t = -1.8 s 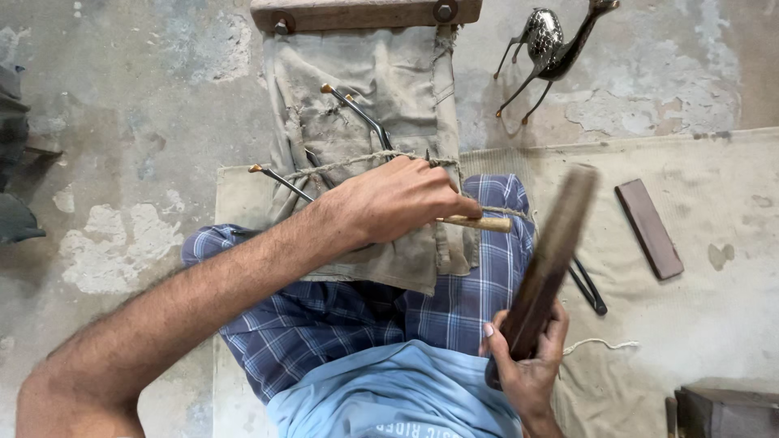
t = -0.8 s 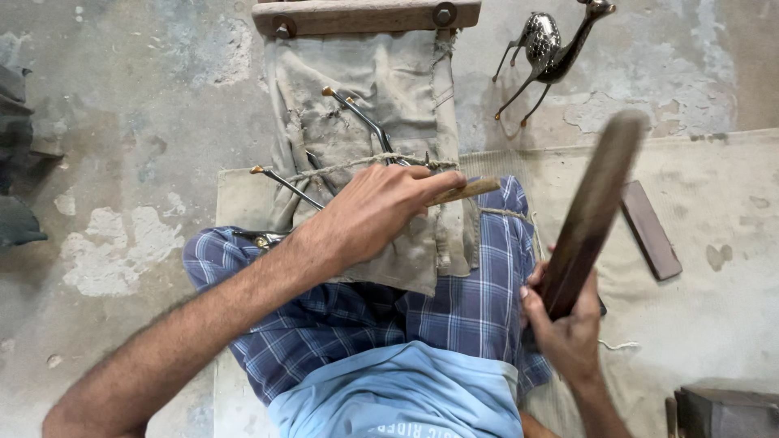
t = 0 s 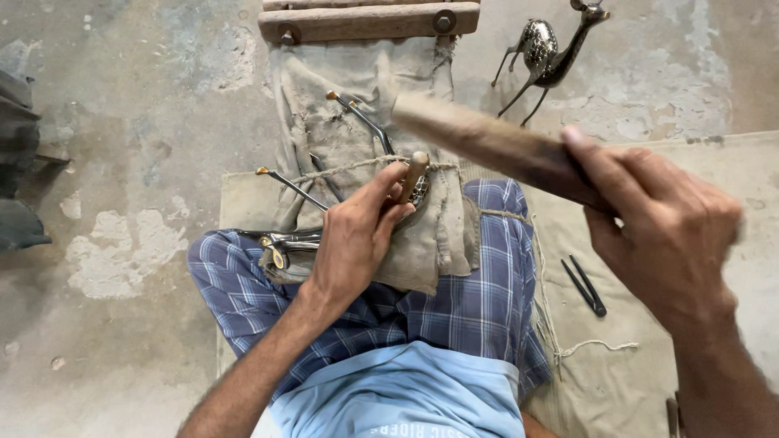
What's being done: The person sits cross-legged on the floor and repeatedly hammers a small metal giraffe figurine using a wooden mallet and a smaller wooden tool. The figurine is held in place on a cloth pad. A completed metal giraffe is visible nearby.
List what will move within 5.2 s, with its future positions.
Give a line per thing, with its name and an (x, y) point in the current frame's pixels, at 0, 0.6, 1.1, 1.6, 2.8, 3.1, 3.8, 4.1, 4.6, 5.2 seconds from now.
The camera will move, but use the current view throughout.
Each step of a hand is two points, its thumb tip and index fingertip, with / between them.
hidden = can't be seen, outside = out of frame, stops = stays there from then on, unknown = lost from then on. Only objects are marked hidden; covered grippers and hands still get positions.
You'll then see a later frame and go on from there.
flat wooden mallet stick: (542, 162) (545, 208) (569, 223) (536, 257) (526, 333) (503, 339) (490, 323) (506, 340) (515, 317) (585, 246)
small wooden-handled chisel: (411, 180) (399, 194) (402, 181) (463, 223) (454, 255) (455, 256) (450, 259) (452, 254) (465, 216) (448, 195)
left hand: (407, 206)/(403, 165) (402, 219)/(396, 193) (394, 202)/(394, 166) (424, 226)/(457, 216) (430, 240)/(466, 242) (426, 241)/(462, 246) (418, 242)/(458, 246) (420, 240)/(461, 239) (433, 215)/(455, 210) (421, 222)/(450, 187)
right hand: (585, 189)/(577, 138) (590, 223)/(601, 173) (587, 251)/(603, 211) (485, 305)/(493, 291) (468, 345)/(495, 320) (459, 346)/(482, 322) (458, 351)/(480, 327) (466, 353)/(489, 327) (476, 348)/(497, 323) (514, 292)/(540, 270)

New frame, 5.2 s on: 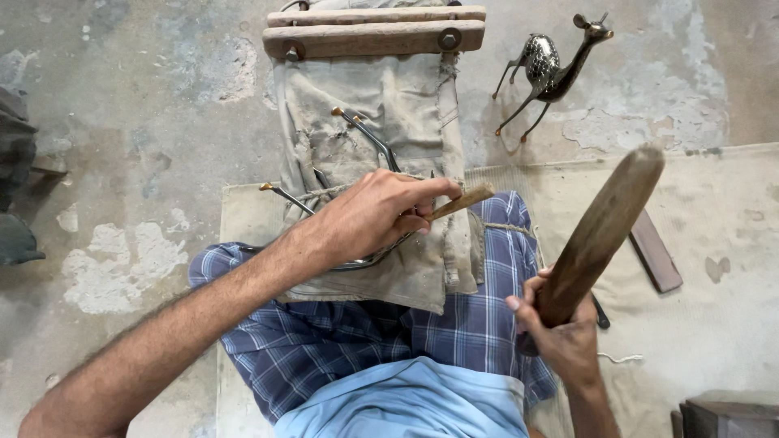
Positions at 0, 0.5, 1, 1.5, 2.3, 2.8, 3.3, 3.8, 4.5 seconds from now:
flat wooden mallet stick: (587, 253) (555, 262) (558, 315) (517, 312) (546, 311) (592, 180) (527, 157) (555, 182) (533, 273)
small wooden-handled chisel: (454, 204) (463, 218) (466, 239) (468, 236) (468, 229) (442, 187) (403, 190) (419, 184) (460, 234)
left hand: (427, 231)/(456, 196) (429, 230)/(469, 204) (431, 239)/(472, 224) (434, 230)/(473, 220) (433, 228)/(463, 219) (419, 218)/(435, 175) (406, 218)/(396, 176) (409, 220)/(410, 175) (421, 238)/(457, 221)
right hand: (518, 299)/(543, 277) (511, 304)/(534, 279) (489, 335)/(512, 317) (474, 344)/(492, 322) (480, 339)/(504, 319) (566, 237)/(606, 175) (589, 191)/(572, 135) (599, 226)/(593, 157) (514, 311)/(533, 291)

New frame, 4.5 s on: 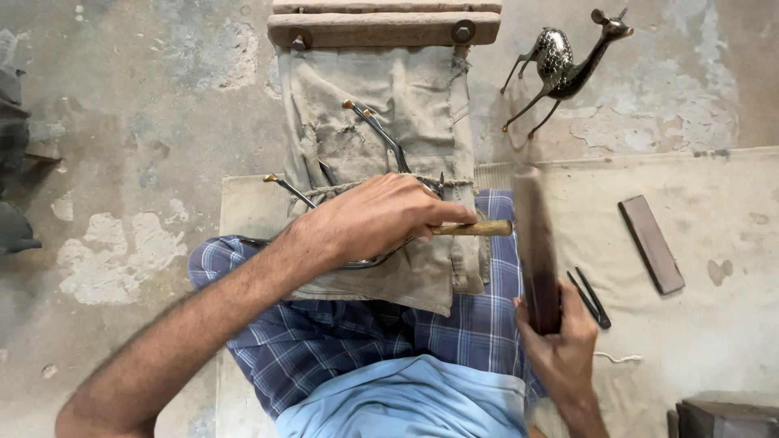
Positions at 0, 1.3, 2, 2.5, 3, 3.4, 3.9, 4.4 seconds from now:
flat wooden mallet stick: (539, 268) (531, 301) (550, 197) (578, 160) (612, 203) (572, 261) (555, 268) (596, 254)
small wooden-handled chisel: (469, 229) (467, 233) (435, 178) (421, 179) (448, 194) (466, 223) (469, 217) (471, 217)
left hand: (429, 232)/(466, 215) (433, 226)/(471, 216) (414, 213)/(430, 162) (409, 217)/(412, 168) (418, 226)/(446, 180) (424, 235)/(462, 212) (422, 231)/(460, 205) (425, 229)/(467, 203)
right hand: (518, 305)/(539, 286) (489, 341)/(513, 322) (573, 245)/(574, 178) (594, 209)/(596, 127) (560, 261)/(582, 217) (551, 279)/(582, 269) (538, 293)/(560, 276) (543, 280)/(574, 272)

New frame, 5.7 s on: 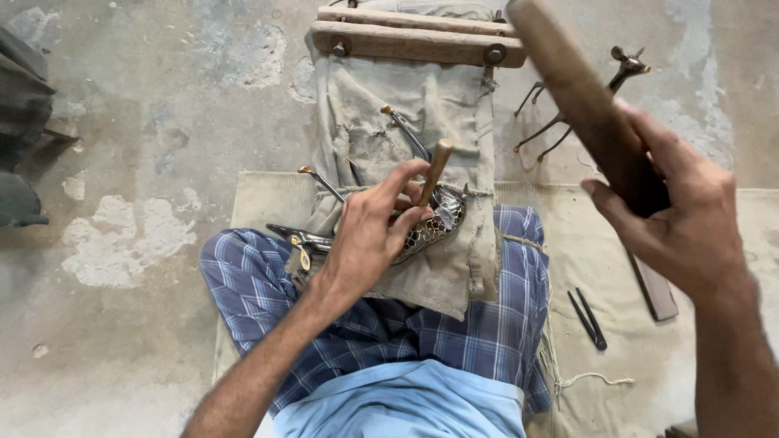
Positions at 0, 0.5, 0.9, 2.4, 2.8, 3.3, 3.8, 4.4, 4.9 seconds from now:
flat wooden mallet stick: (602, 128) (564, 145) (595, 181) (588, 268) (575, 237) (574, 182) (538, 138) (556, 99) (557, 143)
small wooden-handled chisel: (433, 174) (426, 174) (458, 192) (482, 229) (475, 210) (450, 187) (406, 174) (407, 173) (423, 174)
left hand: (428, 211)/(427, 167) (424, 209)/(422, 162) (433, 227)/(453, 179) (444, 243)/(488, 216) (435, 233)/(475, 206) (430, 222)/(448, 175) (415, 204)/(405, 165) (420, 209)/(400, 166) (419, 214)/(419, 163)
right hand: (589, 186)/(626, 109) (616, 197)/(590, 123) (600, 242)/(626, 179) (572, 287)/(613, 256) (584, 265)/(602, 228) (604, 219)/(591, 163) (590, 170)/(541, 115) (601, 146)/(566, 56) (623, 178)/(573, 104)

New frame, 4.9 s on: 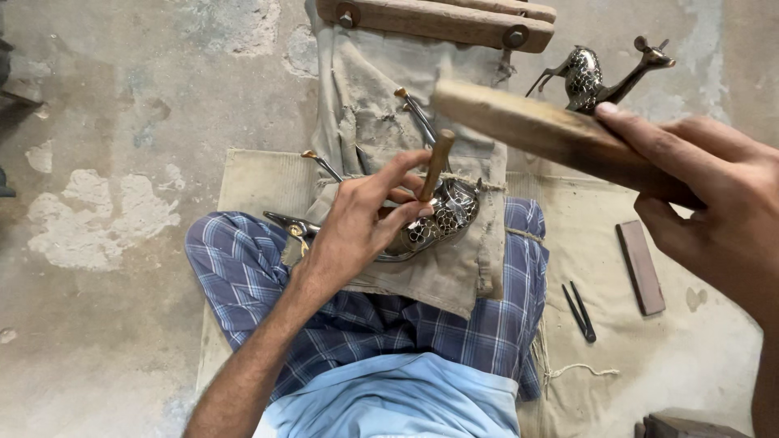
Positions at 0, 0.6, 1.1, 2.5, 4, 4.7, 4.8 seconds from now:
flat wooden mallet stick: (584, 144) (596, 136) (560, 147) (568, 150) (584, 164) (607, 233) (557, 243)
small wooden-handled chisel: (436, 167) (438, 171) (419, 172) (428, 172) (442, 180) (469, 208) (473, 215)
left hand: (428, 208)/(433, 154) (427, 211)/(435, 161) (426, 207)/(411, 161) (430, 206)/(428, 157) (428, 216)/(437, 168) (434, 234)/(465, 197) (434, 236)/(473, 206)
right hand: (649, 186)/(609, 104) (640, 198)/(627, 102) (630, 184)/(575, 119) (633, 184)/(593, 107) (615, 206)/(628, 135) (583, 255)/(631, 213) (556, 276)/(581, 231)

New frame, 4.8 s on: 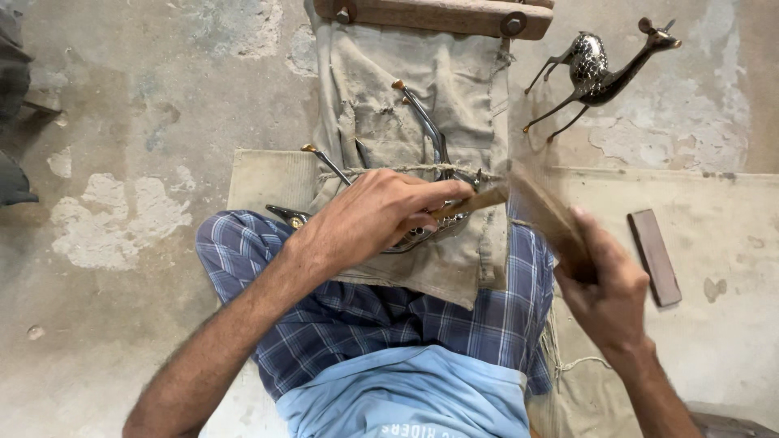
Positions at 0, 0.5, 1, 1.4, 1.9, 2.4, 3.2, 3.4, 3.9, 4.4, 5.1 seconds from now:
flat wooden mallet stick: (560, 231) (548, 254) (542, 225) (580, 170) (567, 123) (560, 85) (564, 162) (542, 132) (531, 121) (571, 161) (573, 209)
small wooden-handled chisel: (470, 203) (479, 228) (439, 169) (441, 171) (422, 154) (402, 156) (381, 176) (378, 174) (390, 171) (430, 174) (454, 198)
left hand: (432, 226)/(470, 194) (436, 226)/(474, 214) (422, 208)/(437, 157) (419, 207)/(438, 155) (415, 195)/(417, 142) (411, 194)/(395, 145) (407, 203)/(375, 169) (404, 204)/(374, 168) (409, 203)/(387, 166) (421, 213)/(425, 161) (431, 229)/(458, 182)
right hand: (560, 266)/(584, 218) (537, 276)/(567, 243) (557, 267)/(565, 210) (614, 220)/(607, 155) (617, 171)/(594, 99) (618, 146)/(592, 45) (578, 174)/(531, 134) (582, 154)/(533, 110) (587, 131)/(519, 89) (602, 195)/(593, 127) (592, 231)/(602, 186)

